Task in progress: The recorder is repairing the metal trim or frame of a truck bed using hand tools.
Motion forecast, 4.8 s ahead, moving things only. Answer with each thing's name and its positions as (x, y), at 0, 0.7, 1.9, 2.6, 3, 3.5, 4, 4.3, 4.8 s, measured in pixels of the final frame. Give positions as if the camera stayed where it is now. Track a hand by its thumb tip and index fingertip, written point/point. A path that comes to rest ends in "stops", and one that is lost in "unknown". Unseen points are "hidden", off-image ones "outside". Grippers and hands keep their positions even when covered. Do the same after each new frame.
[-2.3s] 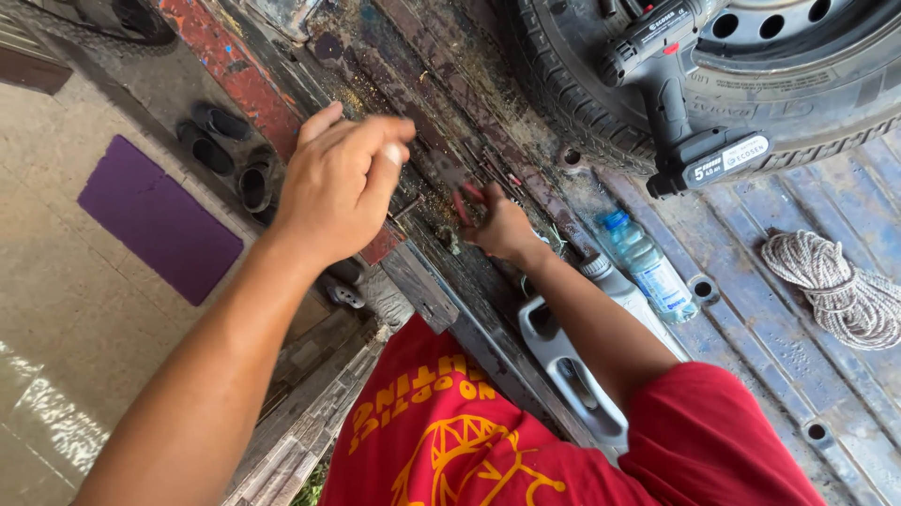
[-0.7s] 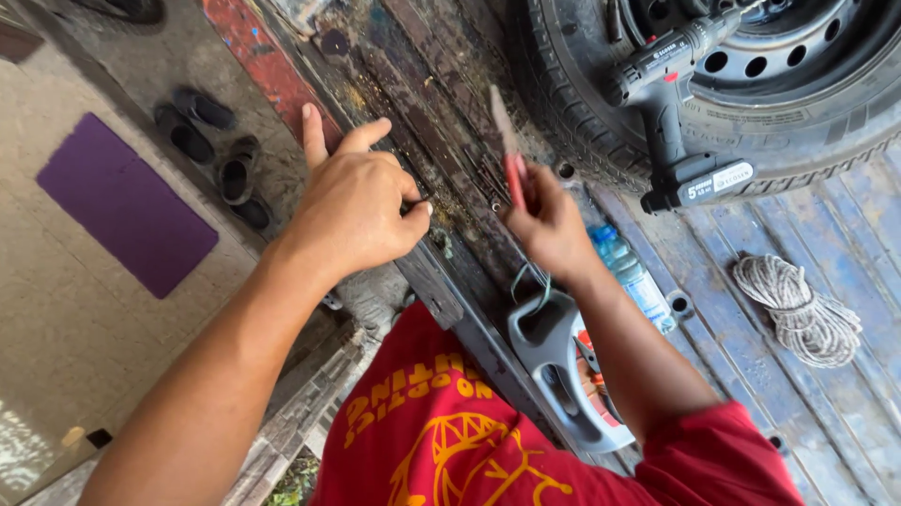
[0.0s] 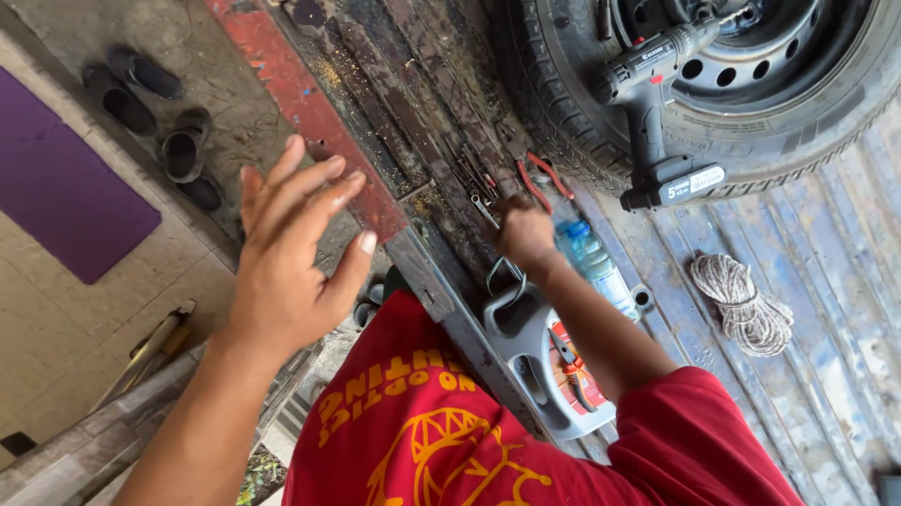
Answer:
small silver combination wrench: (486, 212) (484, 203) (424, 193) (426, 202) (426, 194) (426, 200) (446, 215) (445, 226) (384, 165)
left hand: (367, 237)/(359, 183) (381, 152)/(394, 118) (424, 194)/(414, 178) (418, 190)/(412, 180) (422, 191)/(414, 182) (426, 191)/(413, 181) (424, 197)/(416, 183) (433, 194)/(422, 179) (433, 206)/(423, 193)
right hand: (490, 218)/(501, 203) (489, 218)/(497, 202) (443, 187)/(434, 169) (454, 204)/(442, 182) (447, 192)/(440, 173) (447, 193)/(438, 172) (481, 247)/(467, 197) (505, 262)/(493, 226) (437, 107)/(420, 76)

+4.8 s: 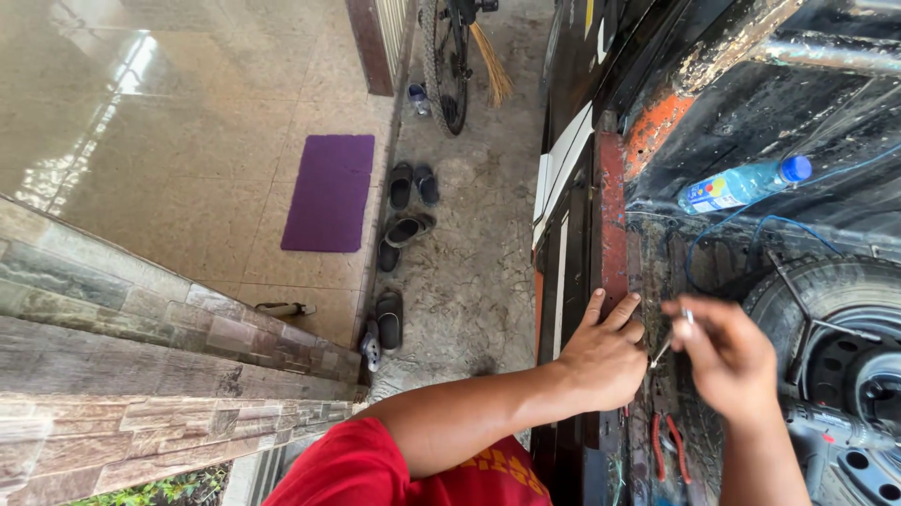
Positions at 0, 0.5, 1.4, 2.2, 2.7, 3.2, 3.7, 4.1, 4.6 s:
small silver combination wrench: (670, 339) (620, 351) (675, 335) (644, 401) (627, 331) (634, 399) (663, 328) (615, 352) (628, 355)
left hand: (625, 379)/(617, 365) (627, 356)/(620, 338) (628, 364)/(615, 348) (629, 362)/(615, 344) (631, 364)/(614, 346) (635, 363)/(618, 342) (629, 363)/(616, 348) (631, 359)/(621, 337) (630, 361)/(620, 340)
right hand: (679, 330)/(683, 308) (621, 327)/(607, 331) (675, 314)/(681, 294) (629, 452)/(650, 453) (636, 289)/(627, 285) (617, 451)/(637, 453) (673, 273)/(669, 276) (614, 346)/(606, 324) (625, 347)/(635, 330)

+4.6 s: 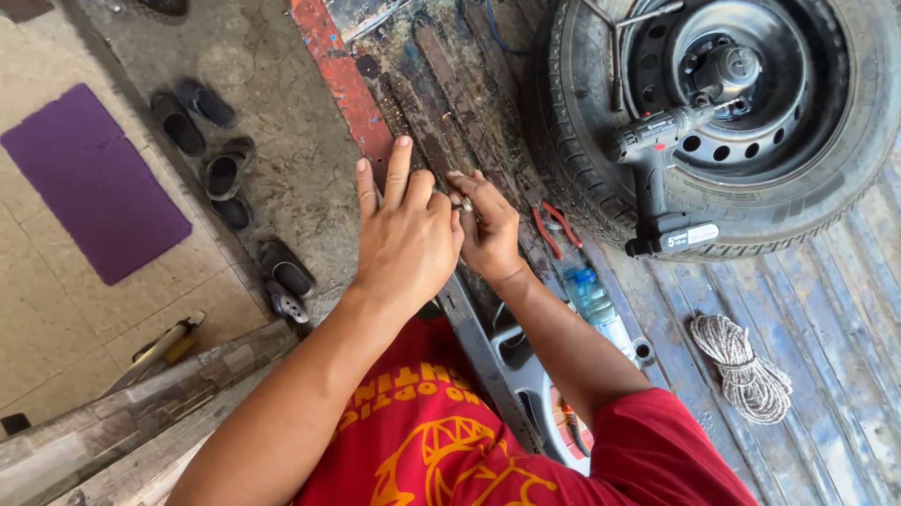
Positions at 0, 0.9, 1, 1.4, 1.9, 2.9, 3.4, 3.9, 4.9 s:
small silver combination wrench: (465, 205) (488, 209) (478, 217) (485, 213) (478, 225) (474, 221) (466, 222) (468, 197) (467, 203)
left hand: (456, 218)/(438, 201) (460, 270)/(435, 162) (462, 270)/(436, 163) (466, 274)/(441, 163) (463, 280)/(448, 178) (442, 176)/(450, 131) (456, 156)/(475, 117) (461, 158)/(478, 120) (458, 211)/(450, 202)
right hand: (459, 198)/(454, 176) (462, 217)/(458, 200) (468, 216)/(459, 204) (462, 212)/(479, 224) (463, 219)/(463, 215) (467, 226)/(458, 211) (456, 219)/(467, 219) (448, 205)/(456, 223) (465, 212)/(459, 189)

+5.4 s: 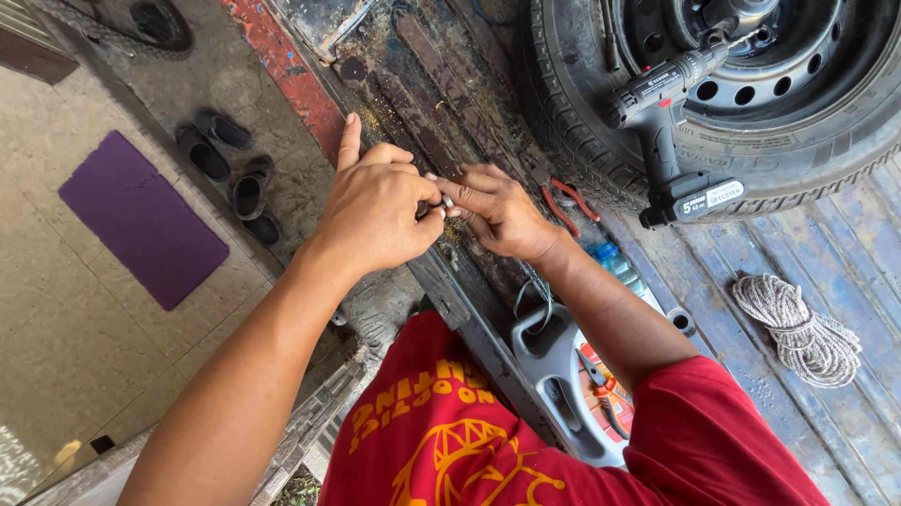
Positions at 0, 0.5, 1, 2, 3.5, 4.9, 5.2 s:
small silver combination wrench: (448, 202) (458, 217) (476, 241) (449, 197) (467, 209) (468, 227) (469, 225)
left hand: (435, 214)/(430, 205) (436, 218)/(429, 208) (431, 212)/(429, 209) (434, 214)/(418, 213) (417, 172)/(416, 166) (426, 143)/(435, 120) (435, 146)/(441, 122)
right hand: (453, 213)/(433, 180) (456, 238)/(453, 211) (501, 293)/(491, 279) (449, 173)/(448, 193) (446, 210)/(438, 187) (448, 226)/(449, 212) (442, 225)/(458, 220)

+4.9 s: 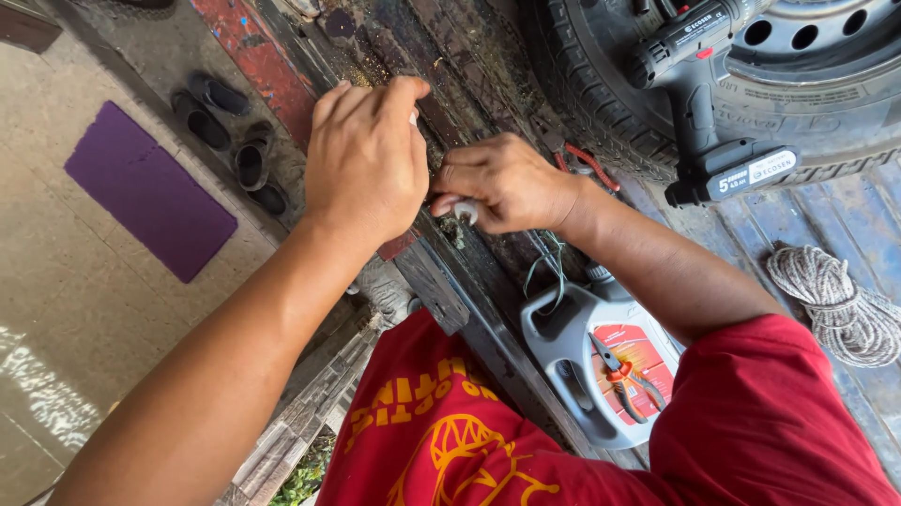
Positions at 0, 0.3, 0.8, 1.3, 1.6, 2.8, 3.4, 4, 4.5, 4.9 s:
small silver combination wrench: (463, 211) (464, 207) (463, 216) (451, 190) (473, 144) (509, 202) (462, 195) (447, 200) (445, 200) (462, 217)
left hand: (408, 116)/(417, 88) (418, 120)/(424, 89) (418, 120)/(424, 90) (419, 114)/(424, 86) (411, 119)/(418, 84) (419, 165)/(427, 158) (429, 212)/(411, 187) stops
right hand: (440, 211)/(441, 195) (434, 210)/(452, 202) (437, 217)/(443, 198) (426, 204)/(442, 202) (471, 177)/(454, 162) (502, 236)/(495, 203) (474, 206)/(457, 197) (453, 203)/(436, 196) (446, 206)/(430, 194) (456, 241)/(444, 192)

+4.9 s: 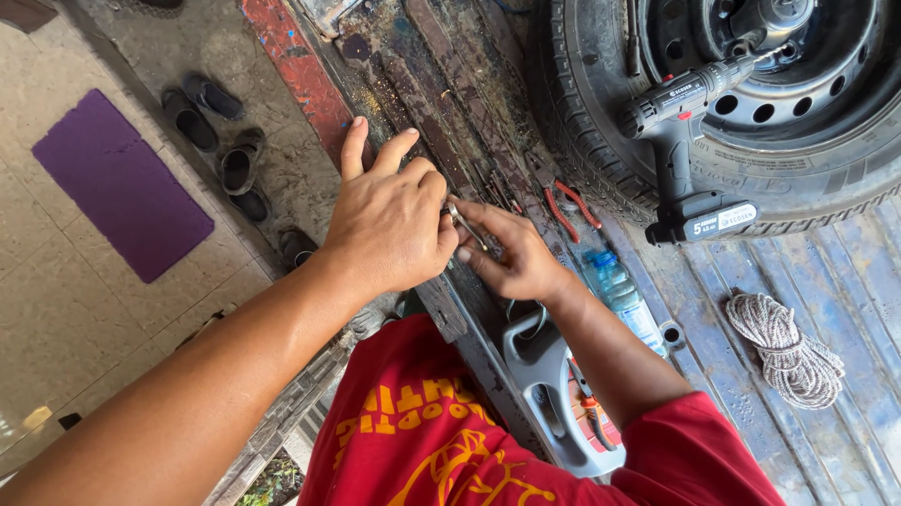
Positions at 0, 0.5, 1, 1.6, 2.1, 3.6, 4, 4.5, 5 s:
small silver combination wrench: (469, 229) (476, 242) (466, 176) (451, 196) (459, 193) (495, 308) (491, 299) (522, 262) (473, 117)
left hand: (446, 220)/(427, 200) (441, 211)/(425, 200) (440, 219)/(425, 203) (442, 215)/(423, 204) (441, 215)/(420, 203) (367, 353)/(368, 347) (357, 348)/(359, 341) (363, 342)/(367, 341) (324, 281)/(322, 280)
right hand: (461, 251)/(454, 204) (495, 308)/(491, 291) (455, 205)/(448, 163) (434, 172)/(434, 183) (443, 206)/(444, 205) (459, 308)/(482, 307) (455, 297)/(478, 296) (493, 263)/(497, 254) (458, 118)/(461, 103)

